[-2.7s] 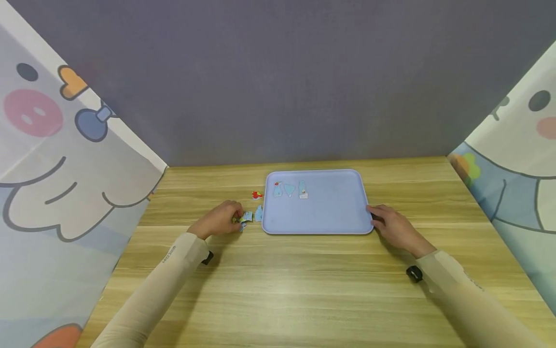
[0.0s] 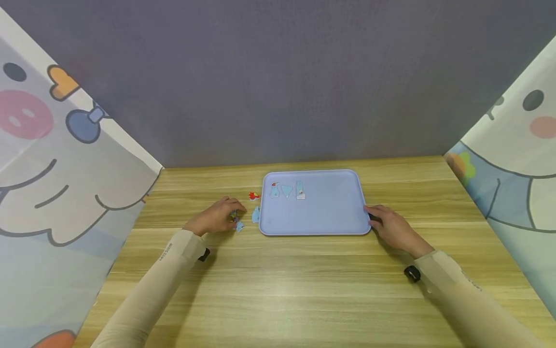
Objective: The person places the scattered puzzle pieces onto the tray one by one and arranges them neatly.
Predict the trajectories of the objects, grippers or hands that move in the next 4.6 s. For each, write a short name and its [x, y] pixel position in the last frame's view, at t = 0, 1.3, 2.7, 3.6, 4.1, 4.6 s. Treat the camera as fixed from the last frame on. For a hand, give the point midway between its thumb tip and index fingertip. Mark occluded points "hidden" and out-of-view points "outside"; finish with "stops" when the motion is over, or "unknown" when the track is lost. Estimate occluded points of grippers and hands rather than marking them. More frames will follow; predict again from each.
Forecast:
puzzle piece with yellow figure: [233, 216] [231, 210] [246, 203] [282, 190] [301, 187] [312, 191]
left hand: [237, 222] [234, 216] [244, 209] [284, 194] [304, 191] [316, 195]

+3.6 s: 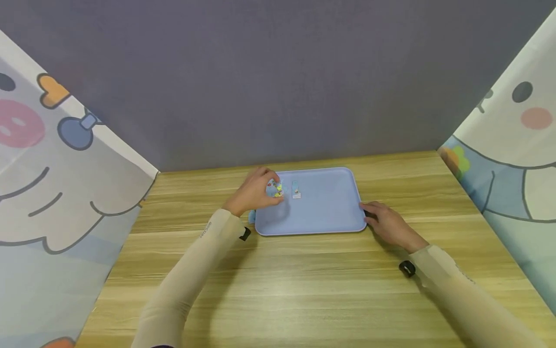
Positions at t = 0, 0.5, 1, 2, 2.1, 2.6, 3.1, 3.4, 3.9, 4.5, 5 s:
puzzle piece with yellow figure: [276, 189] [296, 186] [307, 189] [310, 194] stops
left hand: [279, 194] [299, 190] [311, 194] [302, 192] [297, 191] [277, 193] [247, 204] [228, 213] [213, 224] stops

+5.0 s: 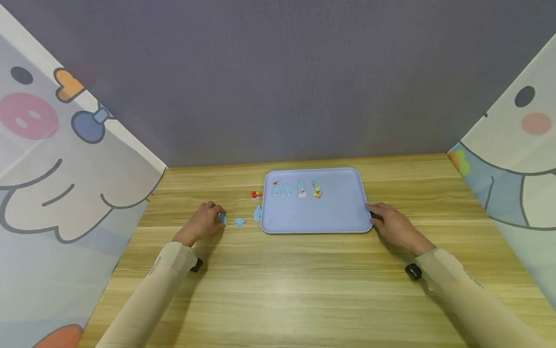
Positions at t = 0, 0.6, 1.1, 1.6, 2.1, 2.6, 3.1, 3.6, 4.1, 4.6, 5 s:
narrow light blue puzzle piece: [222, 218] [225, 217] [226, 213] [235, 209] [248, 203] [259, 201] [267, 197] [284, 194] [304, 194] [323, 194] [334, 189]
left hand: [220, 223] [223, 222] [222, 216] [231, 212] [243, 207] [255, 205] [267, 201] [280, 196] [303, 197] [323, 196] [334, 191]

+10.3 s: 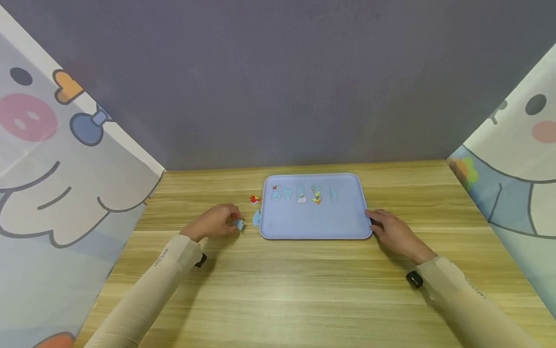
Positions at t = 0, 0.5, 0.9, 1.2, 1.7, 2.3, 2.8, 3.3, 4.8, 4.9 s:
small light blue puzzle piece: [240, 224] [244, 217] [253, 212] [262, 207] [275, 202] [293, 197] [309, 193] [326, 192] [350, 194] hidden
left hand: [235, 228] [239, 219] [248, 214] [256, 209] [270, 204] [288, 197] [305, 195] [321, 193] [349, 194] unknown

